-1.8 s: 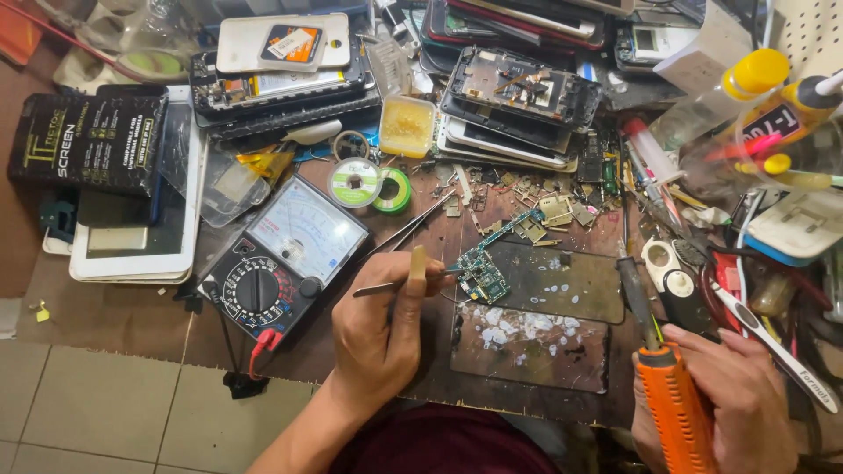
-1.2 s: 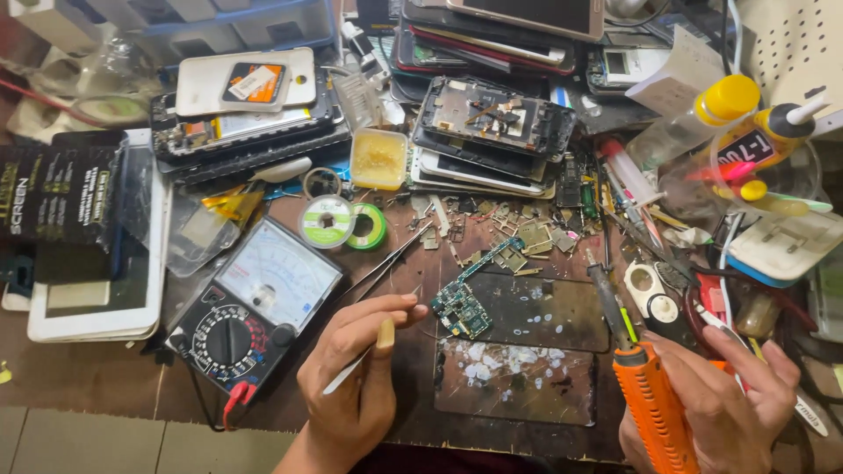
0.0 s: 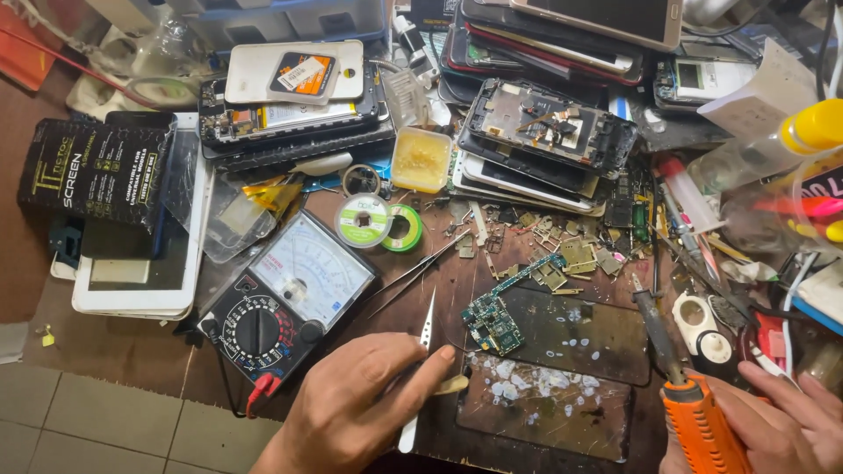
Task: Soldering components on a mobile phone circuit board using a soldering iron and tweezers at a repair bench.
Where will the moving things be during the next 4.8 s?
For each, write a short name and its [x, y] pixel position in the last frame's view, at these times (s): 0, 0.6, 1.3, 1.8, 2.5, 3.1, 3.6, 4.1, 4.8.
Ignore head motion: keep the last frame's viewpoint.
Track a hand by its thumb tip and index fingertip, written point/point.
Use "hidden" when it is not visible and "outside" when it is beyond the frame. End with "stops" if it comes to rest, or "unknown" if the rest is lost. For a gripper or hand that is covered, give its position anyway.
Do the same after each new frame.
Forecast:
orange soldering iron: [690, 408] [682, 408] [680, 402] [677, 399] [625, 427] [606, 433] [597, 432] [587, 432] [585, 430]
silver tweezers with perforated handle: [420, 369] [421, 366] [412, 306] stops
white solder wick spool with green label: [364, 220] [364, 220] [364, 220] [373, 225] [396, 310] [462, 356] [448, 370] stops
left hand: [419, 381]/[445, 351] [429, 391]/[434, 338] [360, 296]/[369, 219] [376, 257]/[368, 225] [358, 332]/[398, 297] [473, 360]/[473, 340] [476, 356]/[482, 348] stops
right hand: [677, 428]/[705, 381] [667, 460]/[685, 383] [683, 433]/[695, 375] [703, 417]/[684, 377] [656, 435]/[637, 395] [628, 429]/[614, 407] [627, 425]/[607, 412] [624, 439]/[598, 410] [624, 451]/[596, 414]

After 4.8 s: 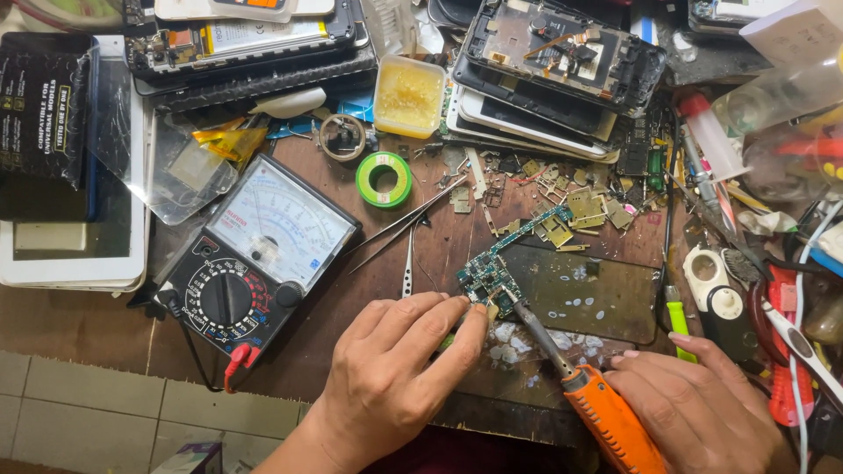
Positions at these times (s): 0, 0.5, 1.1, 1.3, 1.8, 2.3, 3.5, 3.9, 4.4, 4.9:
white solder wick spool with green label: [447, 341] [445, 343] [443, 344] [442, 345] [443, 325] [439, 315] hidden [453, 323] stops
left hand: [477, 325]/[482, 312] [477, 326]/[481, 315] [478, 324]/[481, 315] [474, 324]/[479, 313] [469, 323]/[470, 310] [469, 324]/[460, 314] [467, 319]/[466, 294] [470, 324]/[469, 276] [474, 321]/[467, 268] [473, 320]/[475, 273]
right hand: [639, 420]/[605, 379] [631, 413]/[605, 378] [625, 404]/[605, 380] [624, 400]/[609, 380] [614, 403]/[609, 391] [608, 399]/[601, 388] [612, 404]/[587, 390] [606, 409]/[588, 387] [616, 408]/[589, 390] [603, 400]/[588, 388]

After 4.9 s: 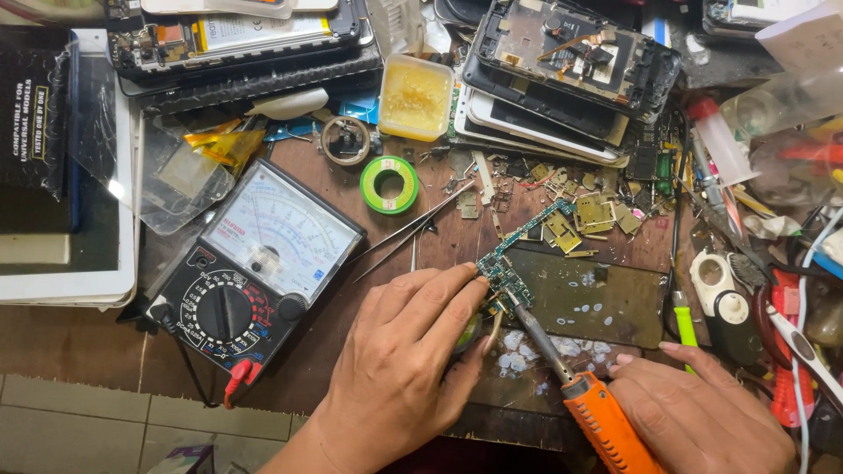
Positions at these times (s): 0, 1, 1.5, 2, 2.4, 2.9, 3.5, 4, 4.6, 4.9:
right hand: [619, 412]/[600, 397] [629, 410]/[602, 391] [626, 412]/[601, 403] [628, 420]/[599, 393] [622, 430]/[597, 394] [628, 422]/[608, 398] [628, 432]/[606, 400] [631, 428]/[612, 401] [636, 428]/[612, 396] [627, 441]/[611, 398]

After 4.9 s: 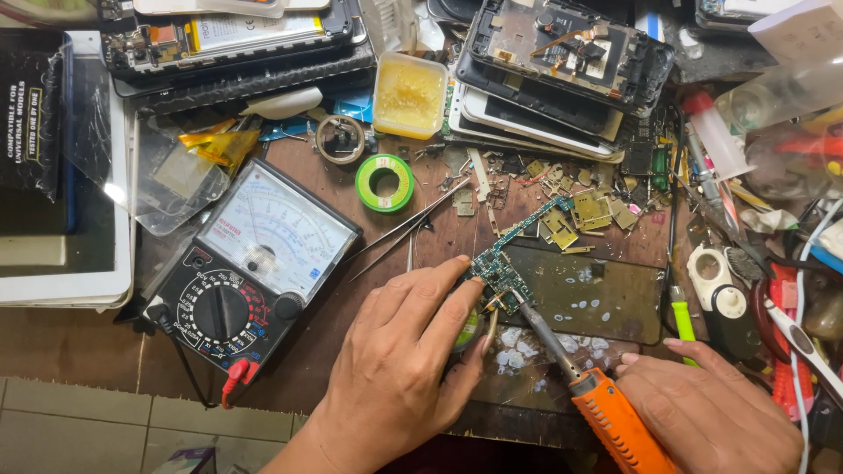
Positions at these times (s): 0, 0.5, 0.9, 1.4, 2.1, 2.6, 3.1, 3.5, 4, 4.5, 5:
right hand: [623, 438]/[607, 395] [628, 413]/[604, 398] [633, 410]/[608, 386] [620, 422]/[599, 381] [627, 424]/[614, 396] [633, 410]/[606, 393] [619, 444]/[616, 389] [627, 399]/[609, 387] [631, 407]/[619, 390] [634, 398]/[615, 393] [631, 406]/[619, 392]

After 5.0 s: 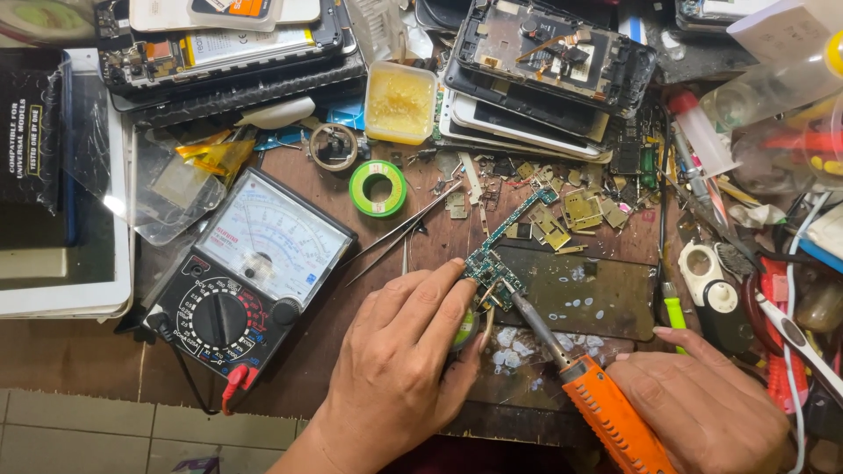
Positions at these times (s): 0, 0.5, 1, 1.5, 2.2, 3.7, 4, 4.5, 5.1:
right hand: [622, 401]/[613, 387] [620, 411]/[612, 386] [624, 389]/[613, 389] [630, 407]/[613, 391] [636, 392]/[619, 387] [628, 396]/[615, 383] [624, 406]/[616, 382] [619, 382]/[609, 381] [622, 387]/[614, 381]

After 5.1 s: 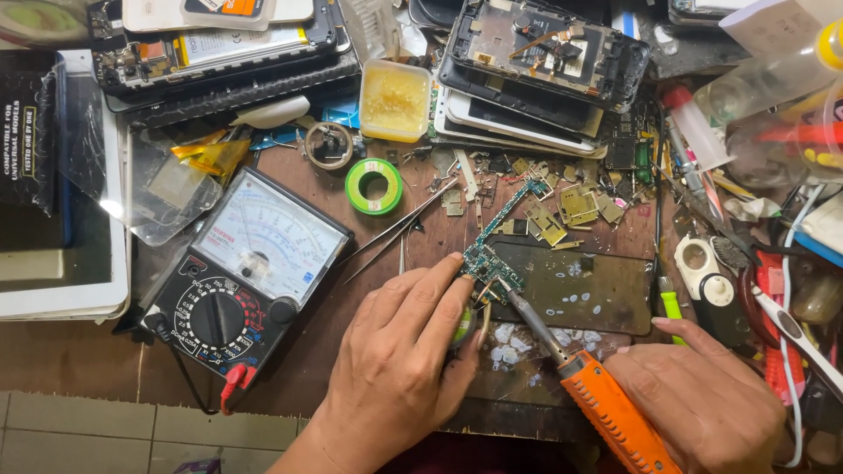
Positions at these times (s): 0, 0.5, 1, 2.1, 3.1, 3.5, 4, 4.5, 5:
orange soldering iron: [590, 382] [587, 383] [591, 383] [586, 382] [658, 396] [627, 407] [604, 381] [640, 413] [643, 417]
white solder wick spool with green label: [461, 325] [462, 326] [462, 326] [463, 325] [432, 322] [418, 304] [414, 298] stops
green L-shaped phone circuit board: [490, 269] [492, 269] [491, 269] [493, 269] [494, 283] [494, 283] [490, 275] [473, 266] [471, 267]
left hand: [477, 326]/[469, 278] [475, 327]/[469, 276] [475, 328]/[468, 276] [478, 324]/[470, 276] [465, 327]/[451, 278] [449, 307]/[431, 261] [479, 327]/[456, 265] [462, 319]/[441, 252] [462, 321]/[441, 252]
right hand: [619, 381]/[611, 375] [620, 396]/[608, 371] [632, 382]/[613, 370] [617, 393]/[604, 372] [657, 414]/[653, 377] [650, 394]/[628, 389] [630, 406]/[599, 373] [704, 400]/[688, 350] [705, 409]/[691, 347]

